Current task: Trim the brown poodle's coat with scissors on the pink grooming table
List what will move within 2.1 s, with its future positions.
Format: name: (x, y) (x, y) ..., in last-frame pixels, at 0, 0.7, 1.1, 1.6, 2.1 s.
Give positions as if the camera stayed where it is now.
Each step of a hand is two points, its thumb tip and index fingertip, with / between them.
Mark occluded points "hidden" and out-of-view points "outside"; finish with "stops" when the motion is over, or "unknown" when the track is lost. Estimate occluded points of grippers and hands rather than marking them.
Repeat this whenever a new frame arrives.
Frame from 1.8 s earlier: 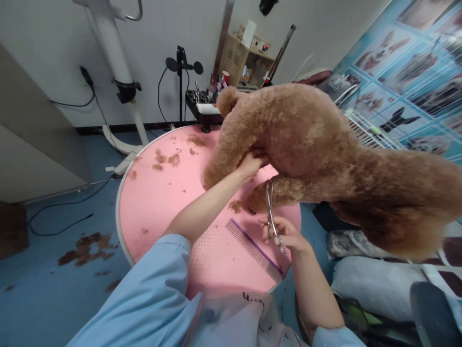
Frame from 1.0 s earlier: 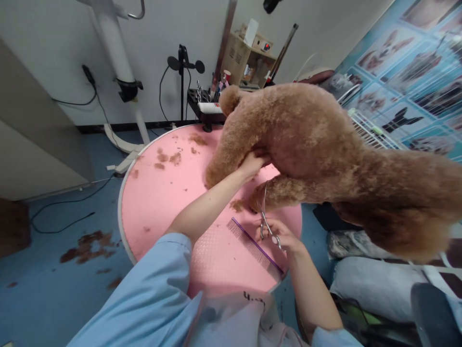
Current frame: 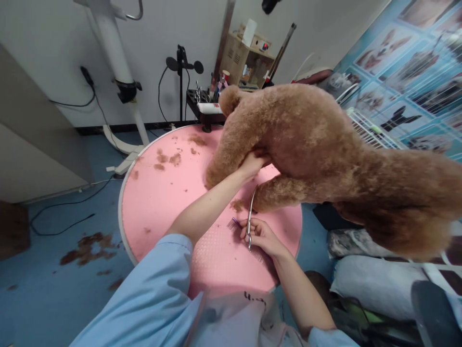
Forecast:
curved silver grooming scissors: (249, 222) (248, 219) (246, 227) (253, 227) (256, 230)
right hand: (244, 239)/(241, 225) (242, 236)/(240, 222) (246, 248)/(240, 236) (252, 245)/(246, 234) (260, 252)/(252, 242)

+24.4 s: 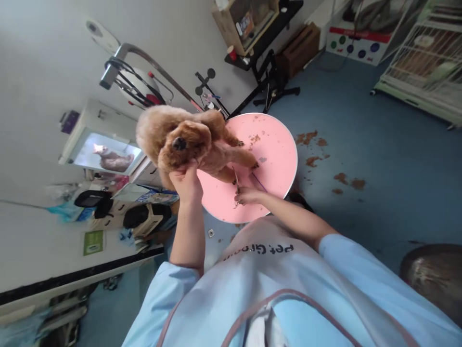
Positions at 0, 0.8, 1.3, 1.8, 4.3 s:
brown poodle: (193, 145) (196, 143) hidden hidden (203, 140)
right hand: (235, 202)/(235, 197) (233, 197)/(231, 184) (236, 197)/(235, 189) (236, 196)/(236, 188) (232, 204)/(235, 201)

